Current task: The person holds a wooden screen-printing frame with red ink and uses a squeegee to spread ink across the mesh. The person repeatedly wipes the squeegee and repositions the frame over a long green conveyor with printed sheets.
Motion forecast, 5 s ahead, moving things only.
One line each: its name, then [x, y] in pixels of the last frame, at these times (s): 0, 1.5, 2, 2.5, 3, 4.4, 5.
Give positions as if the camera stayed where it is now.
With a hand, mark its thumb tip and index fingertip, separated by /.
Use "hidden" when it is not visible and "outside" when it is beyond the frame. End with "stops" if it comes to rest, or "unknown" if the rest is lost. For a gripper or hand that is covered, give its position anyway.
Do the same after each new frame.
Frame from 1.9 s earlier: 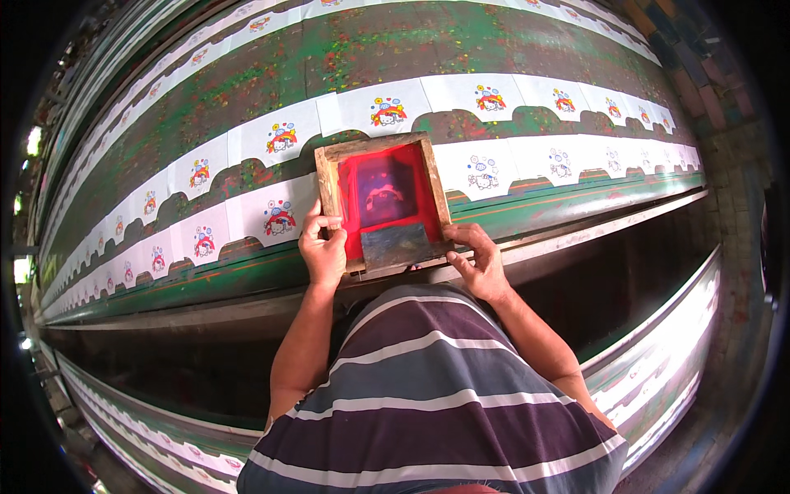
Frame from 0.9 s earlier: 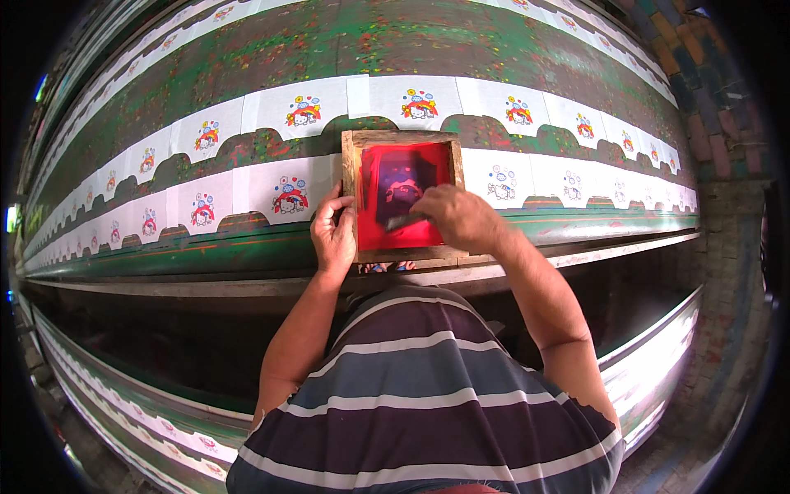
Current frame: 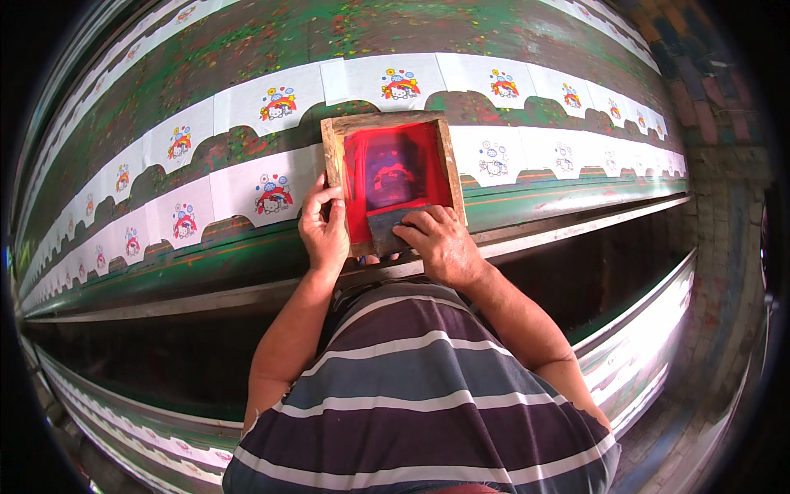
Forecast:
wooden screen-printing frame with red ink: [393, 183] [469, 170] [471, 172] [481, 170] [484, 172] [553, 169] [555, 165]
flat gray squeegee: [397, 228] [498, 215] [499, 216] [495, 154] [497, 191] [569, 206] [572, 203]
left hand: [340, 199]/[337, 190] [427, 193]/[427, 186] [429, 194]/[430, 194] [437, 195]/[441, 193] [443, 194]/[446, 194] [512, 182]/[515, 184] [503, 179]/[507, 179]
right hand: [416, 249]/[398, 227] [549, 221]/[549, 205] [509, 234]/[503, 213] [515, 157]/[498, 147] [509, 208]/[497, 186] [591, 221]/[589, 206] [597, 217]/[600, 208]

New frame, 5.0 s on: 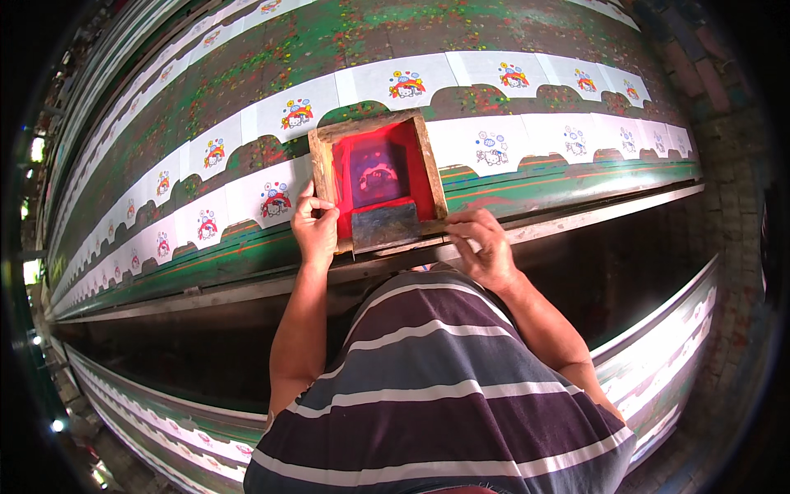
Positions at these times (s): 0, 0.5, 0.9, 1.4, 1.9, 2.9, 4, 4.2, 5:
wooden screen-printing frame with red ink: [378, 182] [381, 182] [385, 183] [388, 184] [380, 185] [485, 162] [480, 165] [485, 162] [487, 164]
flat gray squeegee: [386, 228] [385, 226] [375, 145] [381, 208] [382, 227] [502, 203] [505, 184] [495, 138] [502, 200]
left hand: [333, 208]/[329, 209] [337, 209]/[334, 208] [337, 203]/[334, 197] [340, 207]/[337, 202] [342, 209]/[341, 199] [437, 186]/[437, 181] [438, 187]/[440, 185] [444, 187]/[445, 185] [448, 186]/[448, 187]
right hand: [450, 240]/[446, 228] [407, 233]/[389, 217] [402, 148]/[381, 138] [406, 227]/[388, 205] [415, 244]/[410, 219] [548, 213]/[547, 194] [523, 189]/[507, 176] [511, 145]/[493, 133] [515, 223]/[500, 200]

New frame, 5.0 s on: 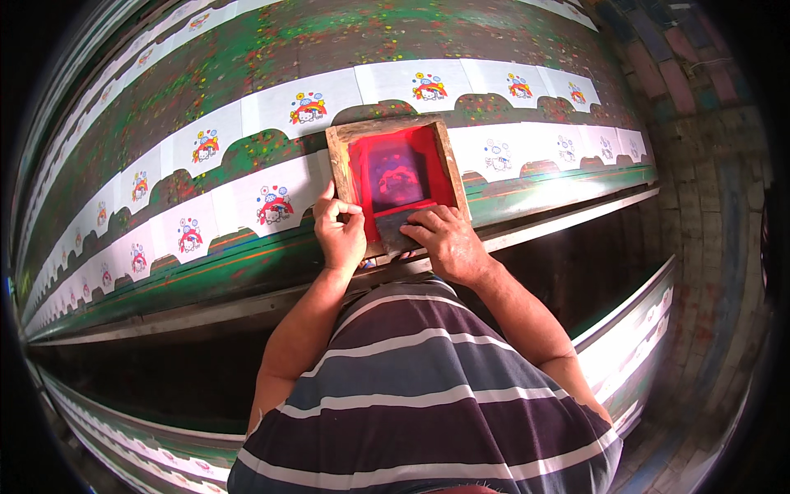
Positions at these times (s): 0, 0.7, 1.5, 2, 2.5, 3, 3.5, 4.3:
wooden screen-printing frame with red ink: [396, 185] [449, 172] [490, 167] [476, 167] [489, 165] [495, 163] [495, 167] [557, 158]
flat gray squeegee: [405, 228] [467, 216] [505, 205] [502, 206] [501, 164] [504, 176] [508, 208] [561, 193]
left hand: [355, 211]/[353, 213] [403, 193]/[403, 194] [438, 188]/[437, 187] [439, 189]/[438, 188] [444, 179]/[448, 173] [458, 183]/[463, 174] [456, 189]/[462, 176] [521, 174]/[527, 167]
right hand: [423, 249]/[405, 227] [504, 227]/[505, 208] [548, 215]/[547, 200] [517, 226]/[510, 203] [522, 165]/[507, 156] [522, 184]/[505, 170] [524, 224]/[516, 206] [592, 203]/[594, 188]

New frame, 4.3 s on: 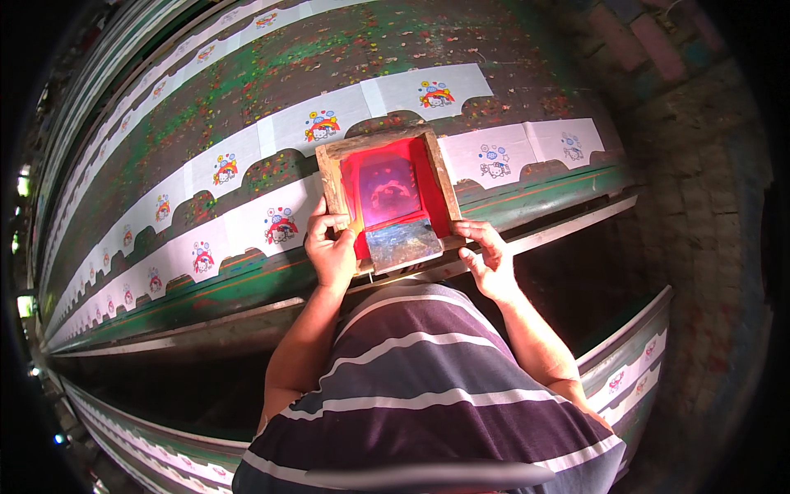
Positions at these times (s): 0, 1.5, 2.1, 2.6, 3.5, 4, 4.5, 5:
wooden screen-printing frame with red ink: [389, 200] [399, 200] [400, 201] [394, 199] [487, 173] [477, 176] [484, 176] [488, 175]
flat gray squeegee: [402, 245] [392, 187] [400, 224] [405, 244] [502, 214] [515, 210] [511, 200] [490, 144]
left hand: [347, 228]/[343, 222] [347, 221]/[344, 211] [351, 224]/[351, 220] [355, 229]/[351, 221] [437, 202]/[439, 194] [437, 202]/[440, 197] [443, 204]/[446, 199] [445, 203]/[452, 202]
right hand: [457, 253]/[456, 231] [421, 183]/[401, 175] [425, 236]/[405, 221] [435, 261]/[428, 242] [551, 222]/[548, 207] [537, 233]/[536, 217] [526, 204]/[511, 192] [510, 154]/[490, 139]

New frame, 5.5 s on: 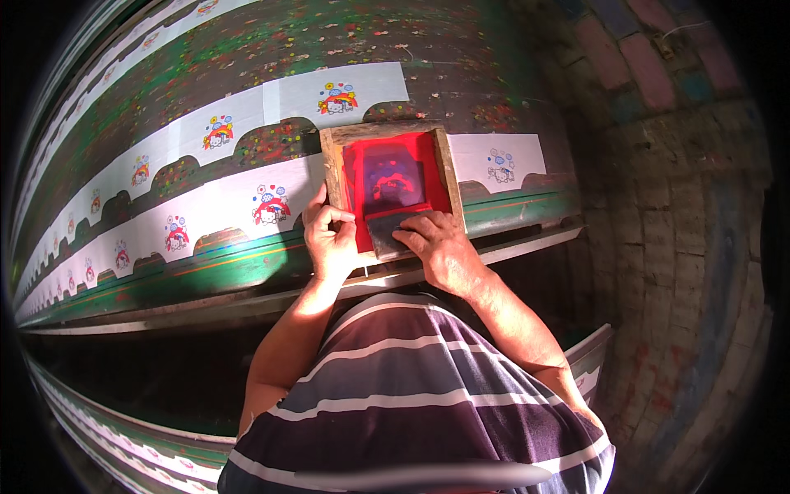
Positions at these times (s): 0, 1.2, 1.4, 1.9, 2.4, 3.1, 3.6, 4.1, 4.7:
wooden screen-printing frame with red ink: [393, 193] [493, 177] [493, 178] [482, 178] [490, 176] [491, 179] [492, 179] [556, 169] [578, 175]
flat gray squeegee: [397, 235] [509, 220] [510, 219] [508, 219] [507, 185] [503, 198] [513, 219] [563, 211] [584, 218]
left hand: [344, 218]/[347, 219] [441, 197]/[445, 197] [440, 196]/[443, 196] [440, 198]/[445, 197] [446, 197]/[451, 197] [449, 200]/[458, 199] [450, 197]/[456, 196] [533, 192]/[535, 192] [560, 184]/[562, 175]
right hand: [417, 252]/[400, 230] [540, 236]/[543, 217] [542, 235]/[545, 216] [518, 238]/[513, 219] [530, 188]/[513, 176] [518, 211]/[506, 193] [532, 236]/[527, 218] [598, 182]/[580, 173] [610, 186]/[591, 179]

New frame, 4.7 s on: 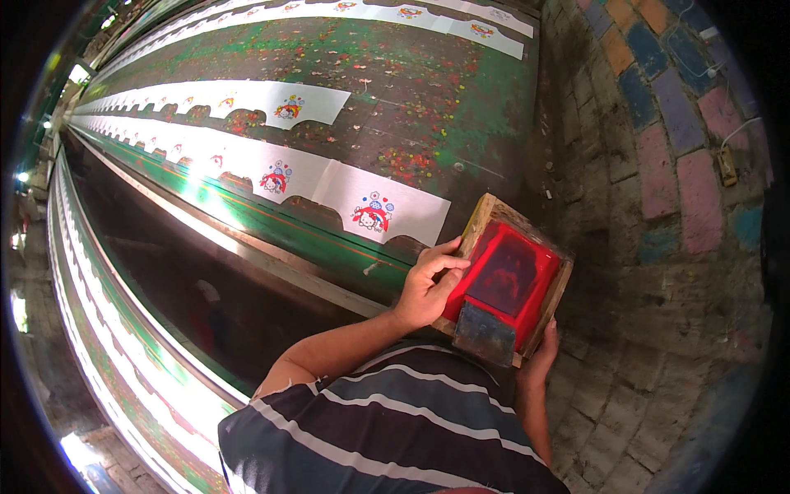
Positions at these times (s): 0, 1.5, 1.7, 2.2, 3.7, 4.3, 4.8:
wooden screen-printing frame with red ink: [505, 280] [573, 149] [579, 110] [573, 51] outside [547, 40] [538, 43]
flat gray squeegee: [484, 335] [588, 196] [595, 150] [596, 79] [541, 5] [556, 35] [533, 29]
left hand: [456, 273]/[464, 264] [522, 167]/[527, 161] [547, 116]/[552, 118] [565, 61]/[555, 51] [533, 5]/outside [572, 62]/[572, 62] [561, 51]/[564, 51]
right hand: [554, 321]/[541, 302] [612, 155]/[595, 149] [615, 116]/[596, 112] [600, 48]/[585, 48] outside [528, 13]/[523, 21] [506, 20]/[501, 27]

